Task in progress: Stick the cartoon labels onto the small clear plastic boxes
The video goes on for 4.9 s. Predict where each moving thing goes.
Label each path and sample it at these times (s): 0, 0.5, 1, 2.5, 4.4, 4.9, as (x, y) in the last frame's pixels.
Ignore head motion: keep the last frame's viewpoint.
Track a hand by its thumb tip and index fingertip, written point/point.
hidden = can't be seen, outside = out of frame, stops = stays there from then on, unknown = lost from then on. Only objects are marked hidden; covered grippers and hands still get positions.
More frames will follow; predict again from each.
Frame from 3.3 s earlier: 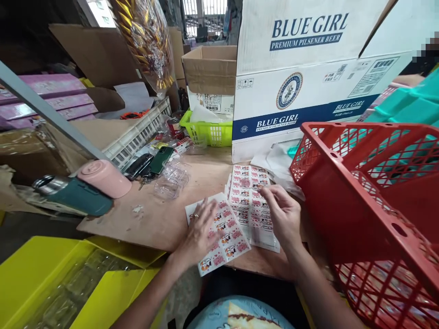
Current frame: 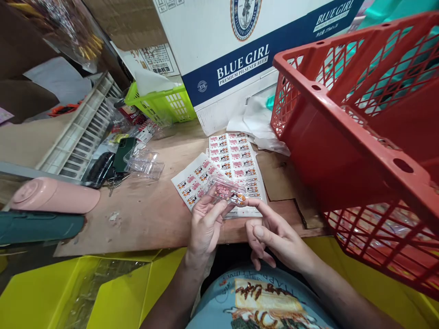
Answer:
cartoon label sheet: (197, 182) (197, 182) (197, 182) (197, 182) (207, 206) (221, 230)
small clear plastic box: (227, 193) (227, 191) (226, 191) (224, 208) hidden hidden
left hand: (229, 201)/(222, 189) (227, 200)/(221, 184) (229, 200)/(225, 188) (221, 208)/(225, 207) (207, 177)/(198, 174) (201, 207)/(205, 200)
right hand: (252, 225)/(242, 199) (251, 223)/(242, 198) (249, 222)/(240, 198) (238, 237)/(240, 210) unknown

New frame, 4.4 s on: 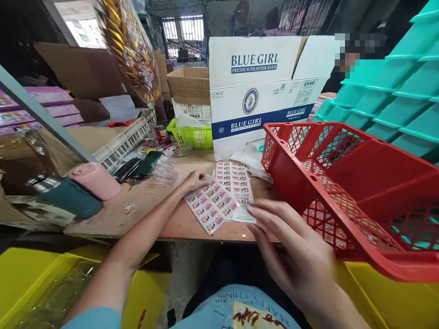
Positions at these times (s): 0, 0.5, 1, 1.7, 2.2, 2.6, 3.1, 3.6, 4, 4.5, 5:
cartoon label sheet: (211, 205) (224, 214) (223, 212) (196, 200) stops
small clear plastic box: (165, 172) (165, 172) (165, 172) (165, 172) (164, 175) (169, 174) (207, 200) (216, 204) (220, 206) stops
cartoon label sticker: hidden hidden (217, 192) (226, 180) (243, 180) (221, 183) (225, 169) (223, 203) (226, 205) stops
left hand: (215, 184)/(208, 182) (212, 197)/(213, 196) (217, 195)/(218, 195) (222, 175)/(231, 176) (177, 176)/(172, 170) (169, 169)/(172, 171) (208, 194)/(210, 189) (220, 205)/(216, 195) (225, 209)/(224, 200) stops

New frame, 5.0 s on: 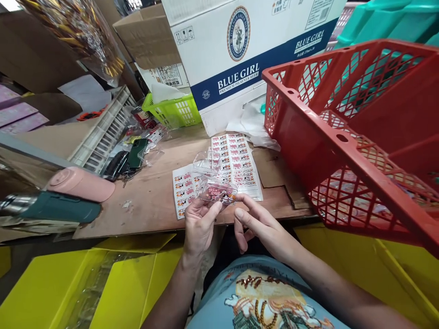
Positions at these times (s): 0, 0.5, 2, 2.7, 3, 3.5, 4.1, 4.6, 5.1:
cartoon label sheet: (190, 189) (190, 189) (193, 194) (203, 196) (223, 203) (222, 184) (222, 188) (225, 188) (229, 185)
small clear plastic box: (218, 193) (216, 192) (398, 176) stops
small clear plastic box: (202, 168) (202, 168) (196, 164) (179, 157) stops
left hand: (222, 203)/(218, 191) (215, 197)/(218, 199) (208, 170)/(209, 169) (179, 183)/(180, 185) (194, 183)/(191, 167) (208, 179)/(216, 180) (206, 181)/(214, 185) (215, 182)/(218, 180) (213, 180)/(213, 178)
right hand: (235, 209)/(226, 200) (230, 211)/(228, 200) (340, 310)/(309, 283) (207, 178)/(207, 156) (213, 183)/(224, 185) (213, 182)/(212, 182) (229, 165)/(226, 171) (215, 180)/(213, 181) (216, 177)/(218, 178)

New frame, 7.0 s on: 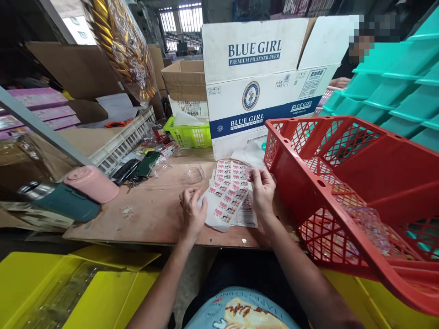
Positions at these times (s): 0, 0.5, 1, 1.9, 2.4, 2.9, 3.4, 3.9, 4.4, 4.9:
cartoon label sheet: (225, 201) (216, 197) stops
small clear plastic box: (193, 174) (193, 174) (195, 170) (231, 193) (230, 193) (229, 196) (228, 197) (228, 195) (401, 209) (369, 221)
cartoon label sticker: (248, 171) (219, 188) (233, 176) (236, 188) (234, 189) (232, 190) (232, 191) (233, 196) hidden hidden
left hand: (209, 196)/(205, 191) (204, 183)/(224, 187) (203, 159)/(202, 165) (230, 193)/(229, 192) (231, 196)/(230, 191) (231, 197)/(230, 192) (227, 193)/(228, 192) (232, 200)/(231, 197) outside/(419, 201) (221, 188)/(212, 177)
right hand: (257, 169)/(250, 175) (227, 204)/(225, 187) (240, 182)/(236, 174) (258, 216)/(247, 192) (254, 214)/(245, 192) (252, 213)/(244, 191) (244, 214)/(242, 191) (252, 219)/(251, 191) (428, 228)/(417, 205) unknown

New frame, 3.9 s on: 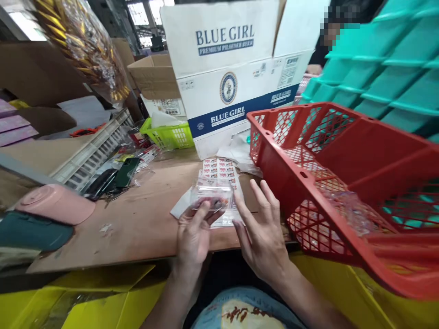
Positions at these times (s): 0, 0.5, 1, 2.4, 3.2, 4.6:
cartoon label sheet: (197, 199) (197, 199) (197, 199) (214, 207) (199, 204) (199, 204)
small clear plastic box: (211, 198) (377, 192) (350, 206) (350, 206) (350, 206) hidden
cartoon label sticker: hidden hidden hidden (206, 188) (212, 185) (216, 155)
left hand: (213, 206)/(211, 203) outside/(395, 186) (206, 191)/(196, 180) (204, 190)/(204, 189) (200, 172)/(224, 185) (204, 198)/(210, 196)
right hand: (236, 223)/(231, 195) (404, 210)/(391, 188) unknown

